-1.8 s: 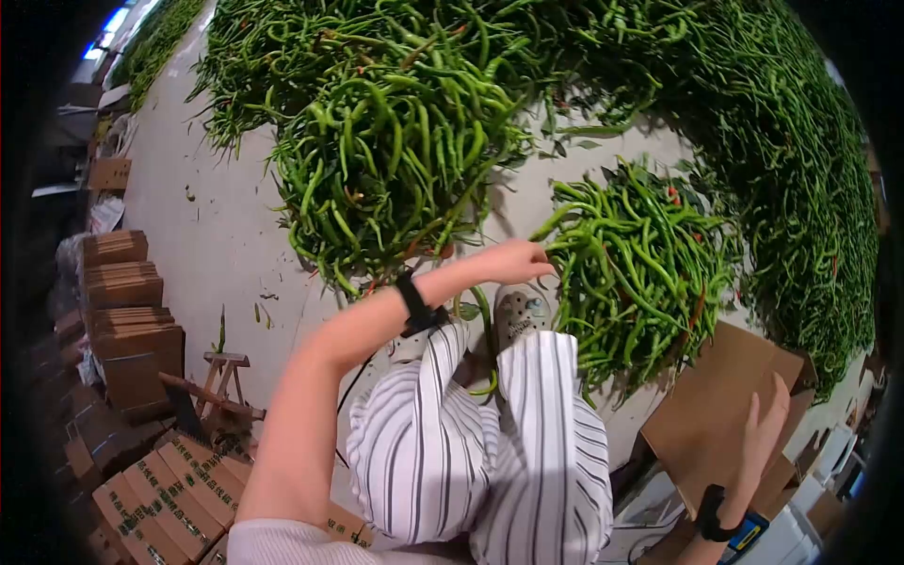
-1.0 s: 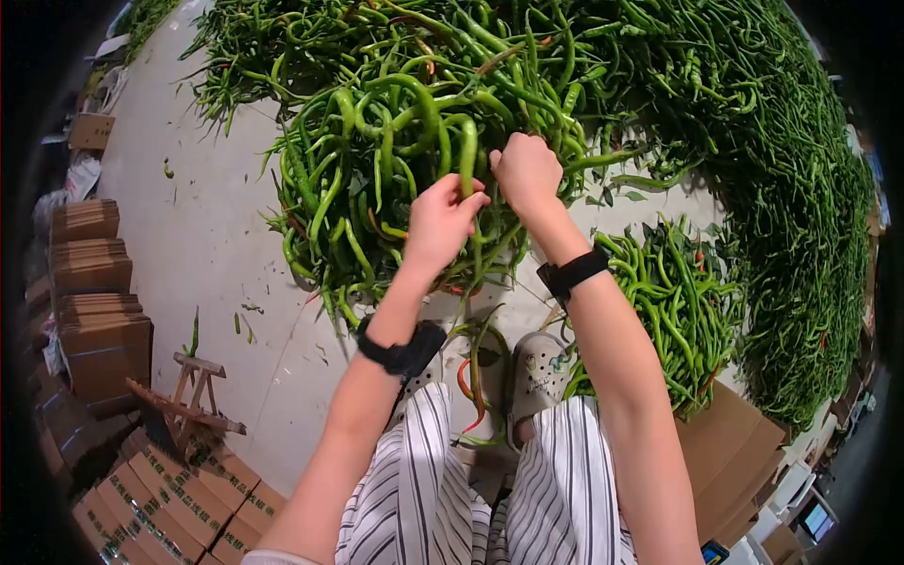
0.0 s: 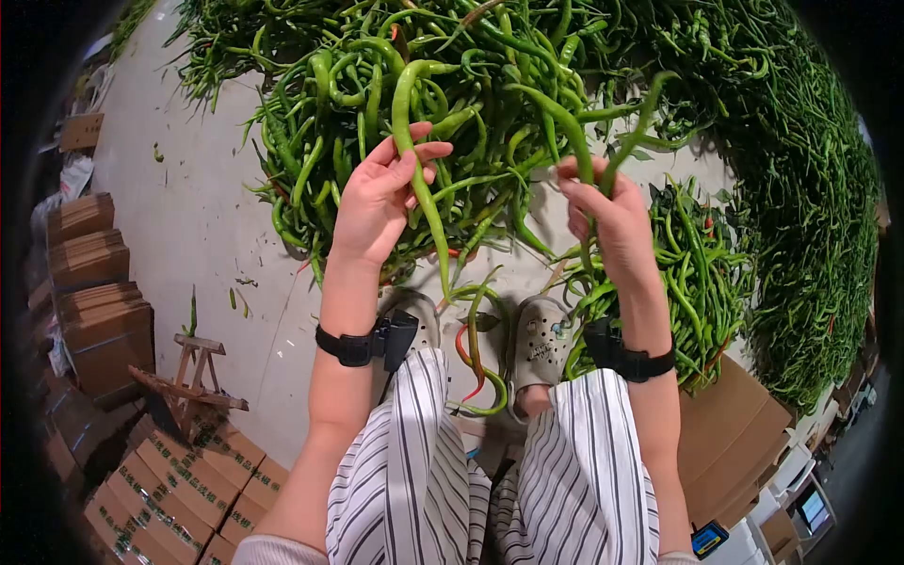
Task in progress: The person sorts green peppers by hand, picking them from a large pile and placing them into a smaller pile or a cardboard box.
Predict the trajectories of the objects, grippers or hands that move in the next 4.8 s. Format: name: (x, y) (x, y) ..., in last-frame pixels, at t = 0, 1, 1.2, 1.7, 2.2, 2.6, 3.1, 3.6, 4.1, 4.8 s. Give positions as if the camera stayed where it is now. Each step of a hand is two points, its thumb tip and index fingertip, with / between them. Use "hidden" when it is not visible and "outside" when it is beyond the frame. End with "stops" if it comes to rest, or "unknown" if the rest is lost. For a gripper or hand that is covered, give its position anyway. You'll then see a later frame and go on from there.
bunch of long green peppers: (593, 158) (662, 227) (664, 236) (605, 261) (651, 255) (658, 259) (646, 255) (599, 264) (643, 274) (722, 276)
short green pepper: (525, 230) (525, 230) (533, 239) (580, 243) hidden hidden hidden hidden hidden hidden
long green pepper with reddish tip: hidden hidden hidden (514, 199) (507, 197) (527, 245) (487, 345) stops
slender green pepper: hidden hidden hidden hidden hidden (507, 223) (492, 231) (574, 231) hidden hidden
curved orange-red pepper: (449, 253) (449, 253) (449, 253) (449, 253) (449, 253) (449, 253) (449, 253) (449, 253) (465, 256) (586, 283)
left hand: (410, 149)/(425, 128) (455, 172)/(461, 161) (527, 220)/(512, 220) (576, 258)/(583, 257) (494, 209)/(492, 196) (516, 270)/(519, 261) (492, 260)/(479, 256) (550, 293)/(554, 271) (483, 253)/(468, 248) (537, 240)/(533, 221)
right hand: (569, 182)/(560, 171) (639, 213)/(632, 210) (647, 218)/(646, 216) (578, 278)/(576, 267) (636, 249)/(631, 254) (640, 253)/(638, 248) (629, 250)/(627, 255) (565, 275)/(569, 259) (641, 256)/(640, 251) (689, 278)/(693, 270)

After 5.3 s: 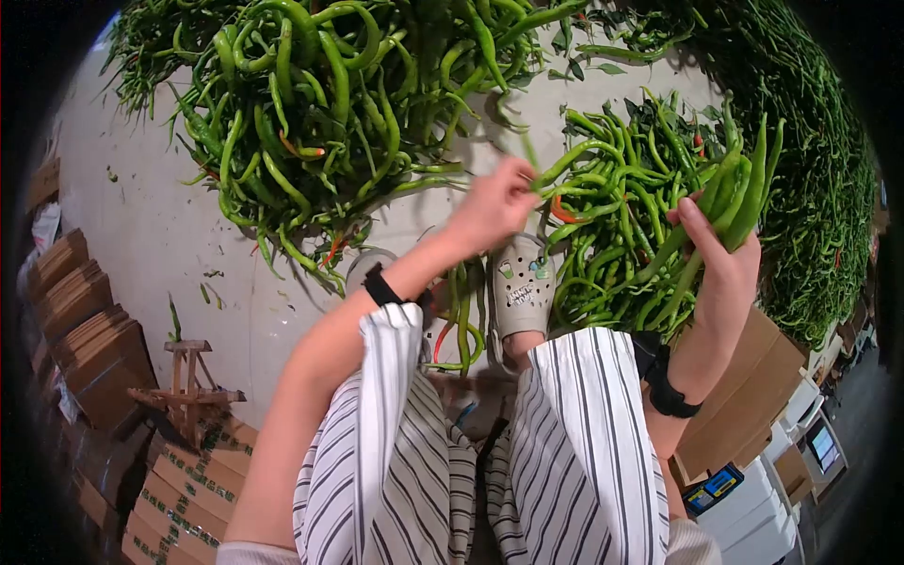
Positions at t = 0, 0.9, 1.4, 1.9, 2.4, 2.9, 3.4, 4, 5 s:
bunch of long green peppers: (729, 205) (716, 191) (712, 196) (702, 192) (518, 171) (489, 174) (511, 169) (504, 139) (500, 135)
small green pepper: hidden (529, 168) (534, 145) stops
long thin green pepper: (428, 184) (428, 184) (421, 197) (407, 218) hidden hidden hidden hidden hidden
bent green pepper: hidden hidden hidden hidden (434, 175) (431, 196) (436, 184) (415, 177) (454, 136)
tapered light green pepper: hidden hidden hidden hidden (367, 152) (406, 143) (418, 138) (403, 134) (335, 169)
left hand: (537, 201)/(531, 182) (517, 204)/(532, 174) (424, 202)/(428, 189) (408, 221)/(405, 208) (399, 202)/(391, 190) (419, 230)/(416, 216) (429, 241)/(433, 225) (414, 241)/(422, 230) (394, 236)/(392, 220)
right hand: (691, 200)/(692, 193) (673, 201)/(681, 193) (673, 198)/(682, 192) (660, 202)/(671, 192) (482, 201)/(491, 192) (460, 201)/(469, 180) (472, 207)/(477, 152) (466, 169)/(476, 141) (476, 190)/(472, 161)

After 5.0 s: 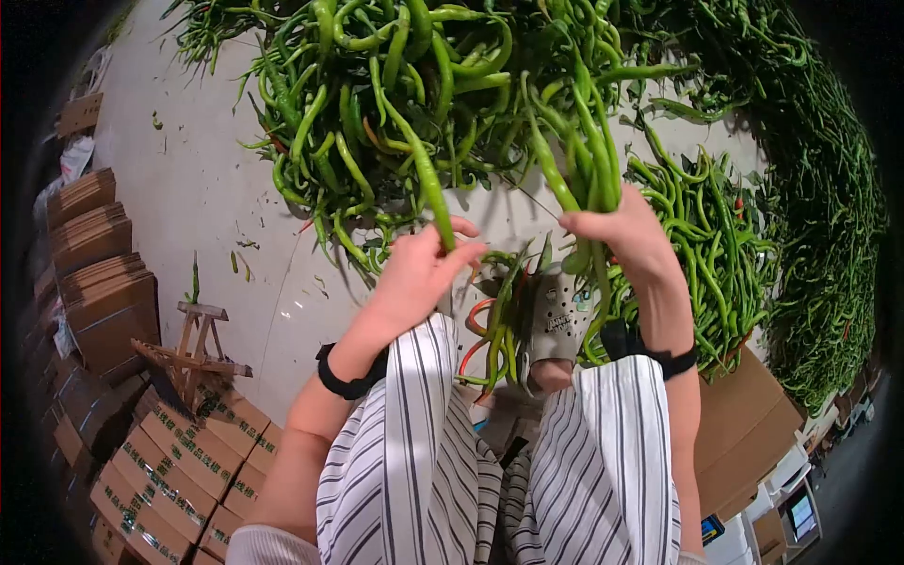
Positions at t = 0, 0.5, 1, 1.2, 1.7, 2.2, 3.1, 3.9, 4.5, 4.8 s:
bunch of long green peppers: (593, 177) (634, 208) (665, 216) (675, 217) (682, 222) (622, 212) (793, 299) (799, 341) (782, 329) (774, 318)
tapered light green pepper: (425, 169) (572, 249) (595, 256) (603, 255) hidden hidden hidden hidden hidden hidden
thick green pepper: (444, 78) (444, 78) (452, 50) (474, 26) (430, 110) (615, 185) hidden hidden hidden hidden
long curved pale green pepper: (480, 83) (480, 83) (480, 83) (480, 83) (480, 83) (480, 83) (648, 157) (662, 173) stops
green and orange pepper: hidden hidden hidden hidden hidden hidden (478, 101) (461, 112) (512, 319) (512, 319)
hooked green pepper: hidden hidden hidden hidden hidden hidden hidden hidden (458, 150) (466, 134)
left hand: (474, 248)/(471, 231) (501, 138)/(484, 121) (470, 98)/(464, 71) (473, 72)/(465, 57) (344, 72)/(384, 78) (564, 185)/(571, 167) (591, 155)/(620, 137) (505, 148)/(501, 134) (477, 356)/(481, 345) (469, 172)/(463, 163)
right hand: (566, 222)/(560, 193) (608, 213)/(614, 184) (638, 222)/(639, 180) (644, 223)/(645, 183) (624, 242)/(640, 194) (575, 236)/(590, 211) (782, 289)/(784, 270) (763, 356)/(784, 297) (749, 340)/(766, 299) (732, 335)/(762, 278)

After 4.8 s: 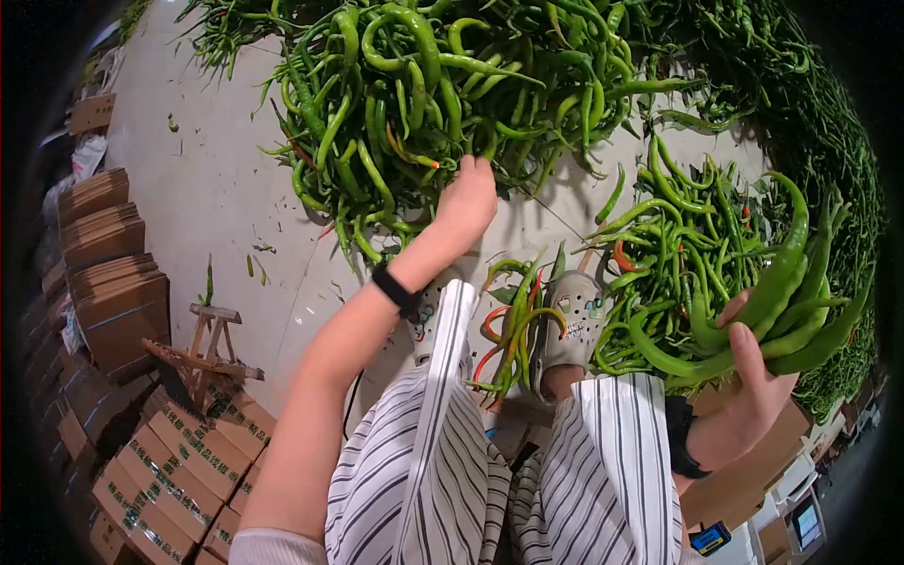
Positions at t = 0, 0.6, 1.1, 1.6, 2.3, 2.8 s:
bunch of long green peppers: (777, 318) (650, 236) (670, 257) (680, 264) (751, 335) (776, 527)
hooked green pepper: (487, 145) (628, 196) (704, 202) (714, 217) (825, 382) hidden
arched green pepper: hidden (523, 125) (497, 126) (618, 183) (787, 325) (793, 543)
left hand: (487, 182)/(482, 173) (604, 241)/(602, 213) (510, 150)/(507, 136) (623, 198)/(626, 212) (602, 286)/(630, 254) outside/(655, 470)
right hand: (738, 334)/(765, 281) (603, 254)/(613, 225) (679, 258)/(664, 226) (667, 287)/(663, 231) (761, 353)/(746, 306) (775, 541)/(795, 508)

